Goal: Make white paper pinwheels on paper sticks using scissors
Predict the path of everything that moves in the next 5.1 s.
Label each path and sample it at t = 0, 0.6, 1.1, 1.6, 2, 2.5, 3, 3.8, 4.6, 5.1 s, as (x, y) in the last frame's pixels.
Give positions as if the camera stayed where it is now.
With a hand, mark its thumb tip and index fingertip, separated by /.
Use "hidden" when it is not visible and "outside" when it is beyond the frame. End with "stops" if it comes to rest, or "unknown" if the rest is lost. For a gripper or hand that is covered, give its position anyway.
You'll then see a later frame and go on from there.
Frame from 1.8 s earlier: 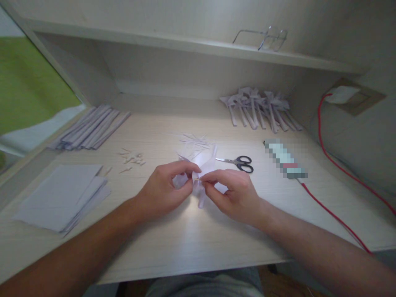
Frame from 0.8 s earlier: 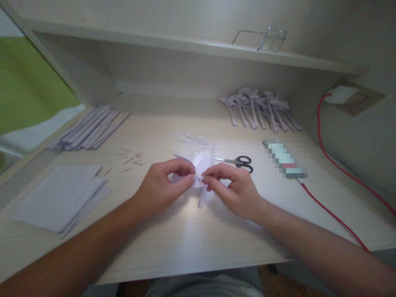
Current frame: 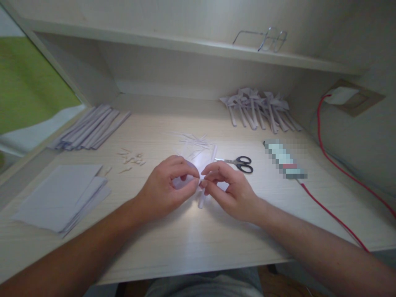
white paper pinwheel head: (198, 168) (192, 172) (194, 172) (194, 176) (195, 175) (195, 175) (195, 176) stops
left hand: (197, 179)/(201, 183) (178, 157)/(174, 145) (184, 164)/(189, 163) (191, 171)/(194, 172) (193, 171)/(196, 173) (194, 172)/(197, 174) (195, 175)/(197, 176) (196, 177)/(200, 179) (198, 178)/(202, 180) (192, 175)/(195, 175)
right hand: (207, 184)/(203, 176) (207, 178)/(204, 173) (208, 176)/(206, 173) (208, 178)/(204, 175) (210, 177)/(206, 175) (210, 178)/(206, 176) (210, 178)/(206, 177) (211, 181)/(205, 181) (205, 180)/(206, 180) (207, 176)/(208, 175)

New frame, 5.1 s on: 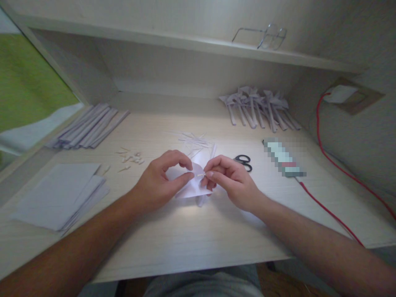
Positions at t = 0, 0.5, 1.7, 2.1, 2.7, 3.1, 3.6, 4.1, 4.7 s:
white paper pinwheel head: (195, 177) (195, 177) (200, 166) (197, 160) (195, 169) (195, 170) (195, 170) (195, 172) (195, 174)
left hand: (192, 173)/(194, 173) (189, 174)/(196, 176) (192, 168)/(178, 179) (185, 165)/(186, 165) (192, 170)/(196, 172) (190, 172)/(195, 174) (194, 173)/(197, 175) (197, 173)/(197, 174) (196, 173)/(197, 180)
right hand: (207, 174)/(207, 173) (206, 171)/(208, 170) (214, 163)/(211, 160) (210, 166)/(211, 165) (208, 172)/(208, 171) (208, 174)/(208, 173) (210, 174)/(208, 173) (209, 177)/(207, 177) (209, 177)/(206, 176)

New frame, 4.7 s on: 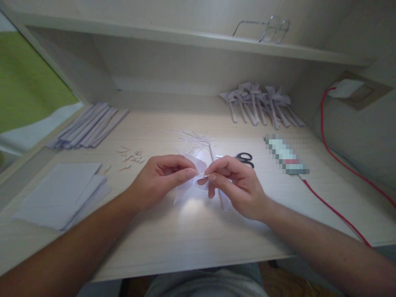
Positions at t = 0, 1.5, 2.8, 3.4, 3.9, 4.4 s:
white paper pinwheel head: (196, 173) (203, 162) (200, 160) (200, 163) (203, 167) (204, 158)
left hand: (197, 172)/(198, 179) (177, 152)/(183, 152) (197, 162)/(197, 156) (201, 176)/(203, 168) (200, 170)/(200, 163) (198, 162)/(203, 155)
right hand: (210, 176)/(207, 175) (217, 162)/(211, 155) (214, 170)/(214, 163) (214, 173)/(214, 168) (213, 168)/(217, 164) (213, 164)/(221, 158)

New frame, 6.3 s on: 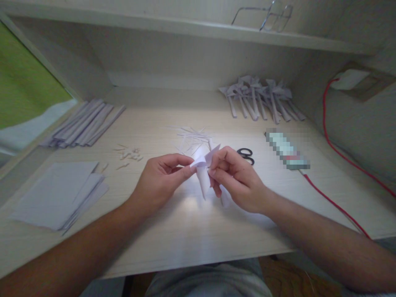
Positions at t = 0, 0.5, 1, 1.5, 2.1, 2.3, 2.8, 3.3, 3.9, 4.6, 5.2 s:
white paper pinwheel head: (203, 167) (204, 166) (202, 168) (201, 166) (200, 172) (201, 173) (204, 175) (204, 173) (205, 166) (210, 173) (211, 172)
left hand: (203, 168)/(201, 168) (207, 171)/(202, 172) (207, 173)/(203, 172) (199, 168)/(198, 167) (198, 170)/(200, 178) (200, 174)/(201, 181) (200, 174)/(200, 183) (199, 173)/(197, 182) (169, 156)/(170, 158) (201, 170)/(206, 167) (200, 173)/(202, 177)
right hand: (211, 171)/(215, 171) (211, 170)/(213, 169) (210, 171)/(210, 168) (207, 167)/(213, 175) (208, 170)/(207, 177) (207, 174)/(207, 181) (209, 176)/(205, 180) (208, 174)/(204, 177) (209, 169)/(206, 173) (209, 170)/(204, 175) (204, 174)/(208, 176)

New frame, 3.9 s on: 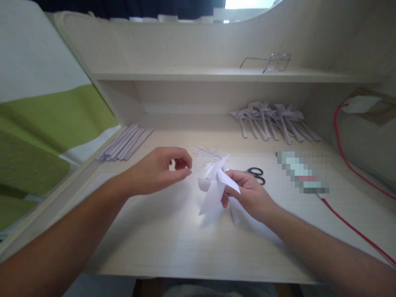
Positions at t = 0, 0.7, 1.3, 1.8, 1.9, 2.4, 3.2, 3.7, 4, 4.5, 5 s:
white paper pinwheel head: (217, 182) (221, 188) (222, 188) (224, 184) (224, 184) (221, 180) (222, 177) (230, 166) (232, 164) (232, 163) (236, 162)
rolled white paper stick: hidden hidden hidden hidden hidden hidden (129, 124) (200, 175) (204, 179) (214, 194) (205, 183)
left hand: (189, 172)/(189, 174) (213, 186)/(218, 183) (212, 188)/(214, 191) (215, 189)/(216, 190) (215, 188)/(217, 189) (137, 126)/(132, 126) (143, 122)/(135, 123) (206, 174)/(203, 173) (211, 172)/(215, 181) (205, 198)/(221, 186) (207, 190)/(209, 173)
right hand: (220, 185)/(218, 188) (220, 186)/(216, 189) (216, 189)/(219, 191) (220, 185)/(224, 192) (220, 184)/(224, 191) (221, 180)/(221, 186) (222, 179)/(223, 185) (229, 167)/(226, 168) (231, 165)/(228, 165) (231, 165)/(230, 164) (234, 161)/(233, 162)

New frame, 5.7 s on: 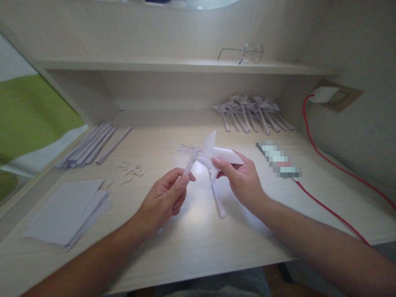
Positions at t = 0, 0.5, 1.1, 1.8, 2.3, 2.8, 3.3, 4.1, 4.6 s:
white paper pinwheel head: (215, 158) (215, 157) (216, 158) (215, 158) (218, 157) (212, 161) (210, 165) (207, 172) (204, 176)
rolled white paper stick: (181, 183) (177, 181) (165, 189) (182, 178) (180, 184) (181, 188) (185, 193) (187, 198) (187, 209)
left hand: (190, 175)/(193, 182) (179, 173)/(187, 180) (165, 180)/(179, 186) (185, 173)/(197, 186) (187, 175)/(185, 191) (191, 179)/(191, 195) (196, 183)/(188, 200) (197, 190)/(190, 205) (201, 205)/(204, 200)
right hand: (213, 159)/(213, 159) (214, 158)/(214, 159) (213, 157)/(214, 158) (214, 159)/(216, 159) (214, 159)/(217, 161) (210, 163)/(214, 166) (207, 167)/(212, 170) (209, 171)/(212, 173) (206, 174)/(209, 179)

